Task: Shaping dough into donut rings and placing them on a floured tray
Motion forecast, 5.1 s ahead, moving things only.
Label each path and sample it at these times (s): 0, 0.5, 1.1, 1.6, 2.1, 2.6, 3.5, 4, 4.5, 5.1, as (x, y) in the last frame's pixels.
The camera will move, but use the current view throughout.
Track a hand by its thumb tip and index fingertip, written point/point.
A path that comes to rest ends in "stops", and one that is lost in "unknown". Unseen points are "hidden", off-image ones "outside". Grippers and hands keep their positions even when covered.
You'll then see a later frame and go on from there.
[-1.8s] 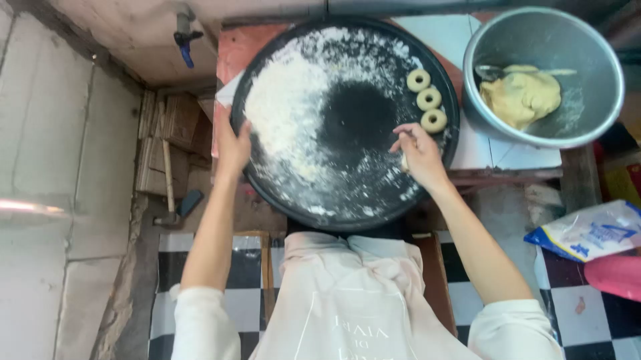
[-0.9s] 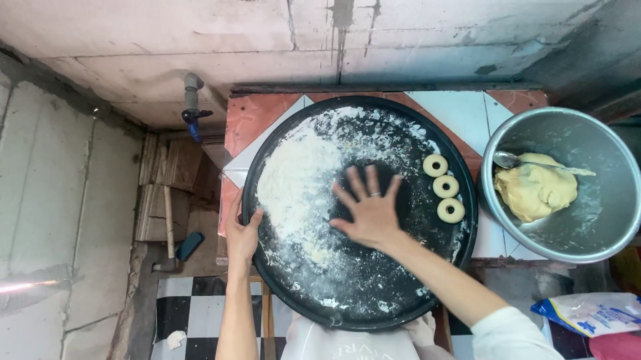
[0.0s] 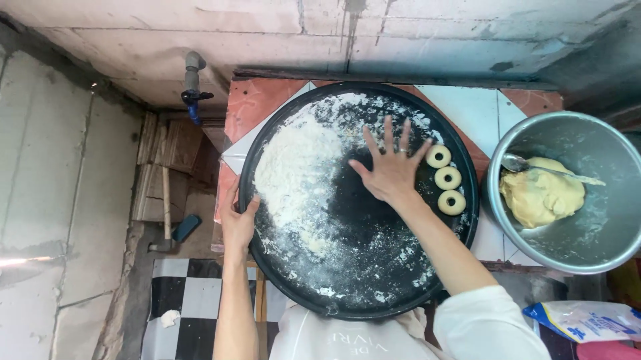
left hand: (256, 195)/(239, 173) (254, 193)/(239, 171) (255, 195)/(238, 173) (257, 193)/(238, 169) (257, 191)/(237, 168) (256, 194)/(238, 168) (259, 190)/(241, 165) (258, 191)/(240, 172) (255, 186)/(253, 199) (241, 197)/(241, 193)
right hand: (351, 160)/(366, 129) (341, 155)/(359, 123) (316, 159)/(328, 127) (312, 191)/(322, 156) (342, 201)/(354, 165) (357, 167)/(375, 133) (324, 202)/(334, 168) (361, 177)/(377, 146) (318, 161)/(329, 132) (320, 164)/(327, 135)

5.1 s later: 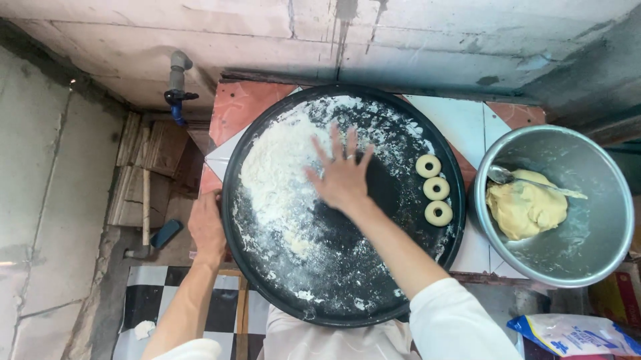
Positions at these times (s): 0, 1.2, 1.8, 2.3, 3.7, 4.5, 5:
right hand: (305, 167)/(313, 138) (322, 168)/(331, 141) (331, 177)/(340, 151) (320, 184)/(323, 157) (370, 195)/(381, 170) (314, 208)/(314, 178) (338, 216)/(323, 185)

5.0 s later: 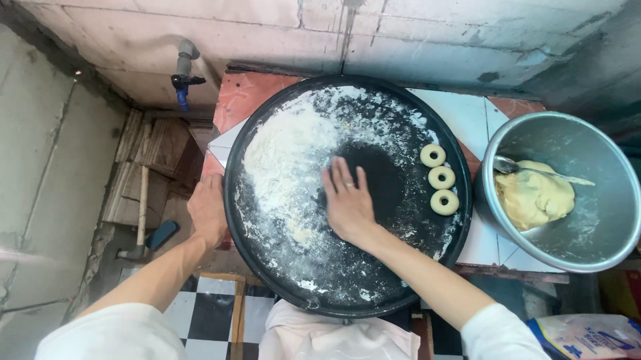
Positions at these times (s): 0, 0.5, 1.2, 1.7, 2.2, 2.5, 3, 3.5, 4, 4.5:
left hand: (223, 188)/(223, 188) (224, 190)/(223, 187) (223, 188)/(221, 186) (216, 161)/(214, 151) (423, 206)/(412, 163) (431, 242)/(405, 194) (418, 222)/(392, 177) (399, 203)/(370, 171) (364, 188)/(355, 164) (368, 179)/(347, 151)
right hand: (338, 202)/(323, 170) (343, 196)/(350, 169) (336, 190)/(343, 160) (460, 237)/(467, 222) (454, 219)/(473, 205) (448, 230)/(476, 200) (447, 244)/(472, 214) (442, 242)/(468, 209) (445, 240)/(471, 205) (445, 239)/(472, 206)

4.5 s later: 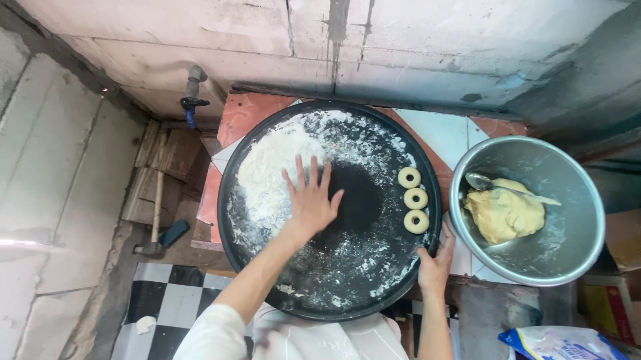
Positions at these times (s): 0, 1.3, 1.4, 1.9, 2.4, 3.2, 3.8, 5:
left hand: (344, 189)/(329, 164) (354, 233)/(365, 196) (380, 218)/(386, 189) (365, 228)/(381, 196) (370, 224)/(361, 192) (396, 197)/(378, 161) (401, 206)/(387, 174) (394, 202)/(374, 170)

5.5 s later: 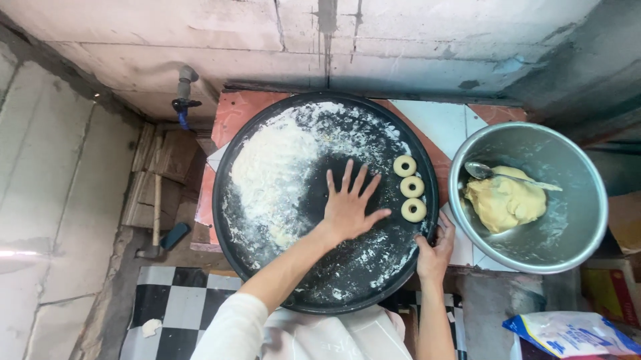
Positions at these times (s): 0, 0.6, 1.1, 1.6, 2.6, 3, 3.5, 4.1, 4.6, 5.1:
left hand: (391, 213)/(378, 178) (397, 220)/(385, 182) (370, 226)/(355, 182) (348, 189)/(319, 155) (404, 200)/(391, 160) (371, 220)/(352, 175) (353, 185)/(328, 144) (355, 193)/(327, 155) (368, 151)/(346, 123) (201, 196)/(203, 191)
right hand: (417, 235)/(444, 209) (417, 237)/(444, 209) (418, 236)/(443, 211) (416, 236)/(443, 209) (417, 234)/(440, 211) (418, 235)/(439, 211) (417, 235)/(438, 212) (416, 236)/(440, 212) (418, 234)/(440, 215) (316, 203)/(322, 180)

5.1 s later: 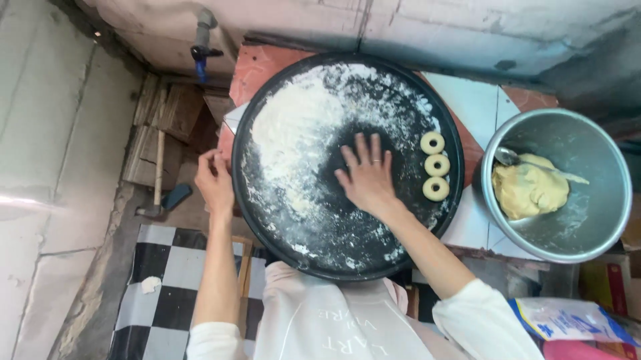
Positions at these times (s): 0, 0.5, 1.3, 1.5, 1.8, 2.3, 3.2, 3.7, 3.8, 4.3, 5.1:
right hand: (339, 174)/(345, 152) (341, 187)/(330, 159) (363, 143)/(377, 118) (340, 181)/(328, 152) (353, 141)/(373, 116) (349, 134)/(364, 108) (323, 129)/(337, 104) (306, 139)/(316, 116) (343, 131)/(357, 105) (318, 127)/(329, 102) (345, 170)/(356, 143)

